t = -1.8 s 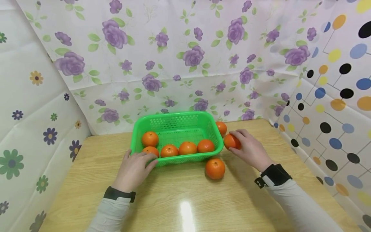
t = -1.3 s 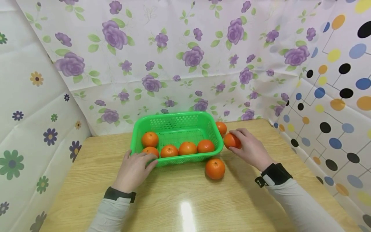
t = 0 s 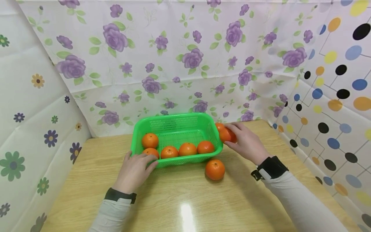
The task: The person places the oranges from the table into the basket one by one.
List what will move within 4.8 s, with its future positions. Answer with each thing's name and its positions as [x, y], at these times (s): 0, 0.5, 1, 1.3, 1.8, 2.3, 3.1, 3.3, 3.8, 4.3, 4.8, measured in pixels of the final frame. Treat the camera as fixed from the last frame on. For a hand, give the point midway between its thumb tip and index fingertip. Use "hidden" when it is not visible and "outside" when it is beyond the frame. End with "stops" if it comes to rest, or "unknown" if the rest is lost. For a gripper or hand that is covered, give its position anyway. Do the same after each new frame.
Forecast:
orange: [227, 135] [224, 133] [219, 132] [216, 132] [212, 132] [210, 132] [202, 132] [199, 132] [191, 132] [185, 132] [181, 133]
right hand: [222, 134] [219, 133] [213, 132] [210, 132] [207, 132] [204, 132] [197, 132] [194, 131] [186, 131] [181, 132] [177, 132]

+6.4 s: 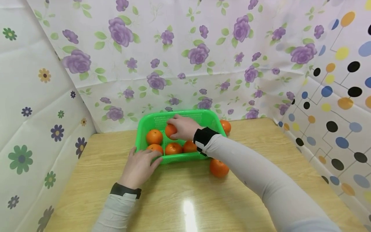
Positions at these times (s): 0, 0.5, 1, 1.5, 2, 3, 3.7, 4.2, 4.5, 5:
orange: [171, 131] [170, 133] [169, 133] [169, 134] [169, 137] [170, 138] [173, 138] stops
right hand: [167, 130] [166, 132] [165, 132] [164, 133] [165, 136] [166, 137] [187, 127] [213, 125] [224, 125] [225, 126]

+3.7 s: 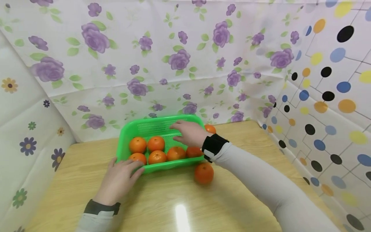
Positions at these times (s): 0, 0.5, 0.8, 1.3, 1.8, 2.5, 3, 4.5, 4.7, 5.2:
right hand: [170, 134] [197, 130] [208, 129] [209, 131] [206, 131] [202, 131] [202, 131] [205, 133] stops

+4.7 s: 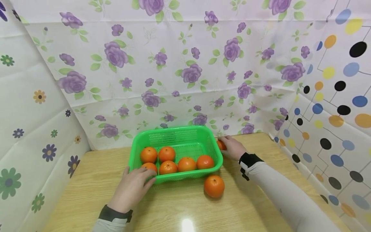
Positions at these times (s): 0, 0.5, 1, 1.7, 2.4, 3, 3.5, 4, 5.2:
orange: [221, 144] [222, 144] [224, 143] [226, 140] [218, 135] [204, 139] [193, 142] [189, 146] [185, 148]
right hand: [216, 144] [217, 144] [219, 143] [221, 139] [213, 134] [199, 138] [189, 142] [185, 146] [181, 147]

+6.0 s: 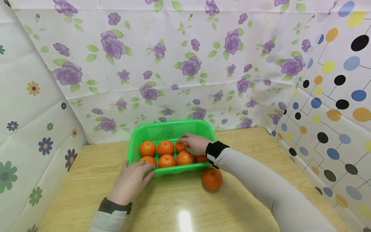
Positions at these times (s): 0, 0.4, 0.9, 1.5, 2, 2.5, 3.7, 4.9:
right hand: [180, 144] [180, 144] [180, 144] [182, 142] [194, 145] [202, 158] [208, 176] [207, 180]

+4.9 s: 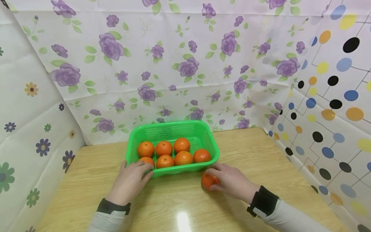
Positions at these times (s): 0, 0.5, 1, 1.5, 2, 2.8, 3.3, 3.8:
orange: [211, 180] [211, 182] [211, 183] [211, 184] [212, 184] [216, 180] [214, 169] [210, 156]
right hand: [205, 180] [205, 181] [204, 183] [204, 184] [206, 184] [209, 181] [207, 171] [204, 158]

